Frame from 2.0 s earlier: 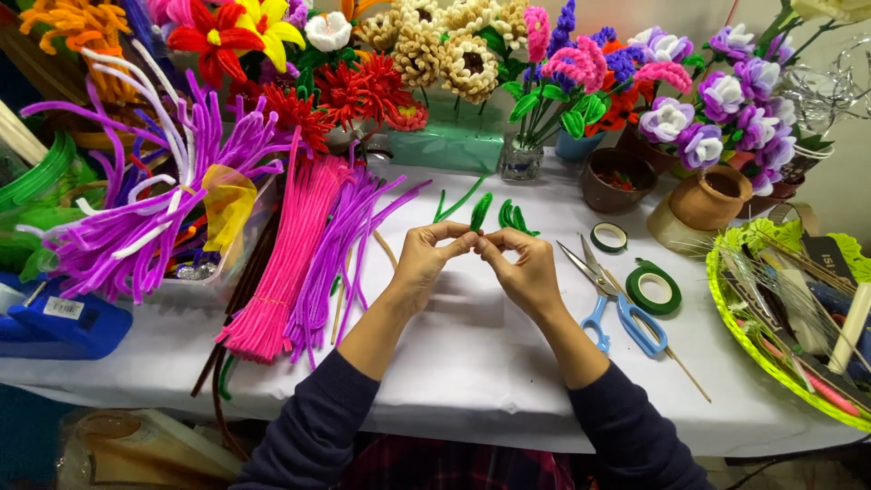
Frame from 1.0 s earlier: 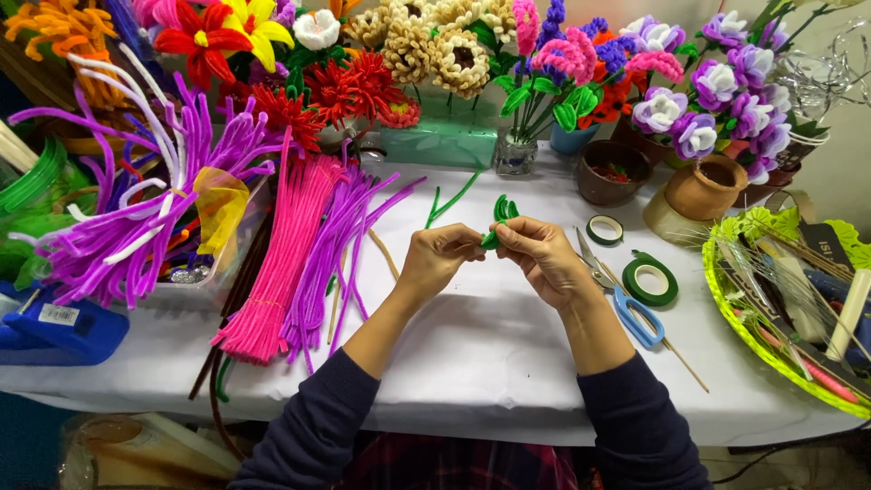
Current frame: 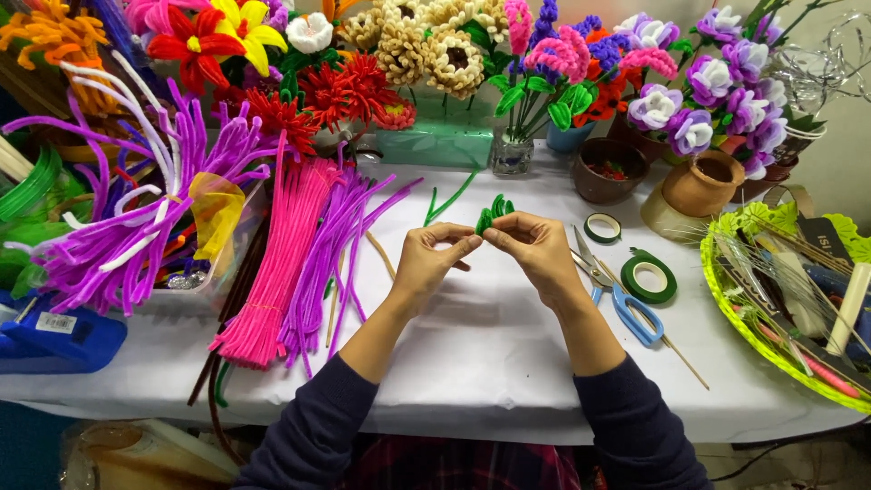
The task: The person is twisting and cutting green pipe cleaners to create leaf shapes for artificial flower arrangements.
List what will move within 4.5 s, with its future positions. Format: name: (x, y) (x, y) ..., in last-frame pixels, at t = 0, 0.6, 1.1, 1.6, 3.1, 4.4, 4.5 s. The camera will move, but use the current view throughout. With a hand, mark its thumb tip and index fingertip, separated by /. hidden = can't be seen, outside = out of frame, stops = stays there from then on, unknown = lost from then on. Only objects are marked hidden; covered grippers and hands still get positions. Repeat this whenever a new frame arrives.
green pipe cleaner leaf: (485, 222) (473, 227) (469, 231) (459, 248) (447, 213) (439, 204) (442, 203)
green pipe cleaner leaf: (499, 206) (499, 206) (499, 206) (499, 206) (501, 214) (460, 194) (464, 194)
left hand: (483, 239)/(478, 233) (472, 232)/(469, 229) (461, 221)/(463, 231) (453, 225)/(455, 240) (458, 230)/(461, 221) (462, 221)/(460, 212) (462, 222)/(458, 212)
right hand: (481, 232)/(486, 227) (477, 235)/(476, 235) (469, 245)/(468, 243) (464, 260)/(460, 254) (511, 231)/(515, 222) (465, 216)/(472, 208) (458, 220)/(466, 210)

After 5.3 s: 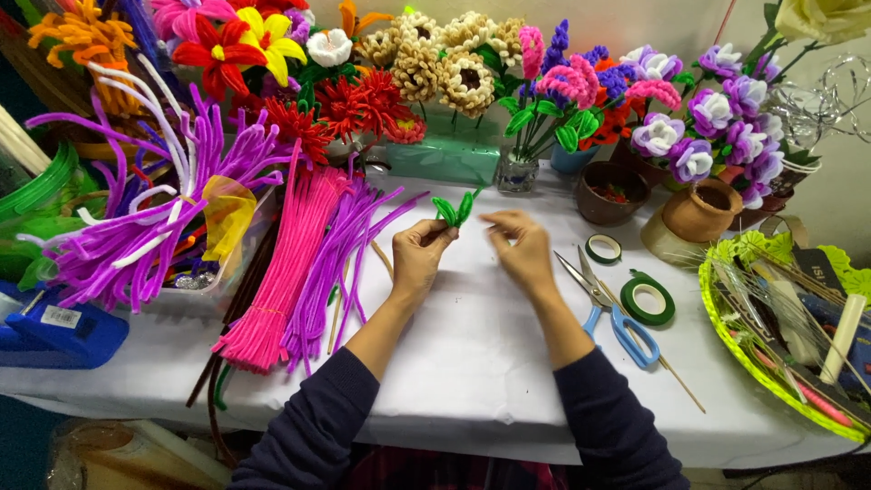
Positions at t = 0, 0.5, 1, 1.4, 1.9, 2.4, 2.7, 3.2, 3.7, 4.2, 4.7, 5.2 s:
green pipe cleaner leaf: (445, 211) (448, 212) (451, 216) (453, 224) (454, 218) (452, 222) (475, 236) (459, 230) (473, 232) (454, 227) (453, 217) (468, 225)
green pipe cleaner leaf: (464, 208) (467, 207) (471, 211) (471, 217) (471, 214) (486, 213) (487, 222) (473, 240) (479, 243) (472, 235) stops
green pipe cleaner leaf: hidden (520, 210) (485, 223) (489, 227) (532, 223) (526, 223) (522, 223) (513, 223) stops
left hand: (460, 228)/(455, 223) (462, 230)/(457, 224) (467, 235)/(462, 228) (474, 238)/(468, 235) (473, 238)/(465, 232) (478, 238)/(475, 226) (482, 253)/(478, 251) (468, 234)/(468, 239) (473, 239)/(475, 249) (465, 238)/(458, 245) (453, 223)/(455, 231) (470, 233)/(469, 243)
right hand: (489, 234)/(480, 216) (529, 225)/(529, 221) (467, 236)/(470, 224) (466, 240)/(472, 229) (531, 237)/(534, 234) (473, 229)/(475, 225) (487, 227)/(485, 233) (472, 251)/(466, 252) (472, 262)/(465, 270) (460, 252)/(470, 252) (467, 248)/(463, 249) (472, 250)/(467, 256)

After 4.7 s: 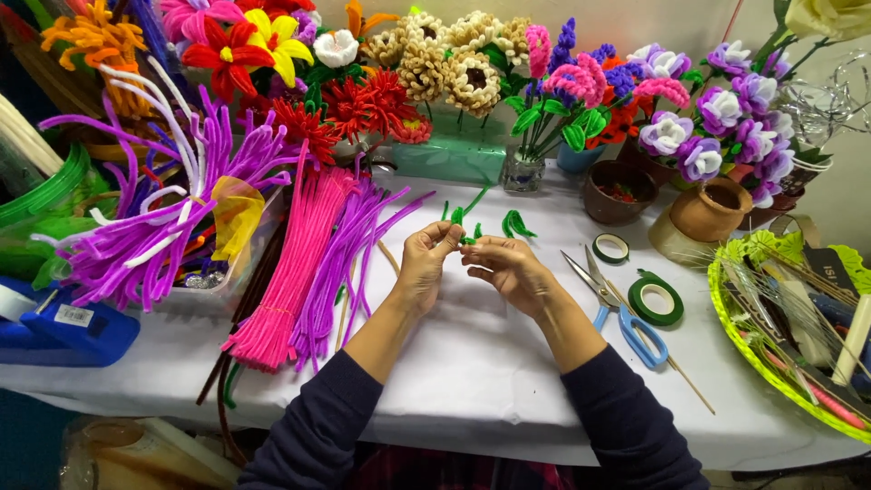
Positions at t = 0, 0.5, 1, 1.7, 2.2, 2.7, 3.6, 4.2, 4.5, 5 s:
green pipe cleaner leaf: (457, 218) (473, 226) (467, 225) (468, 228) (449, 224) (463, 216) (486, 226) (486, 227) (484, 244) (482, 239)
left hand: (458, 224)/(460, 232) (474, 233)/(474, 243) (470, 235)/(464, 244) (471, 239)/(469, 244) (462, 232)/(457, 242) (472, 236)/(467, 231) (495, 251)/(491, 238) (483, 242)/(478, 237) (486, 255)/(481, 243) (483, 251)/(484, 243)
right hand: (471, 248)/(468, 249) (476, 251)/(472, 257) (471, 248)/(475, 258) (473, 251)/(466, 261) (459, 246)/(463, 255) (486, 221)/(478, 227) (482, 236)/(484, 231) (482, 230)/(481, 232) stops

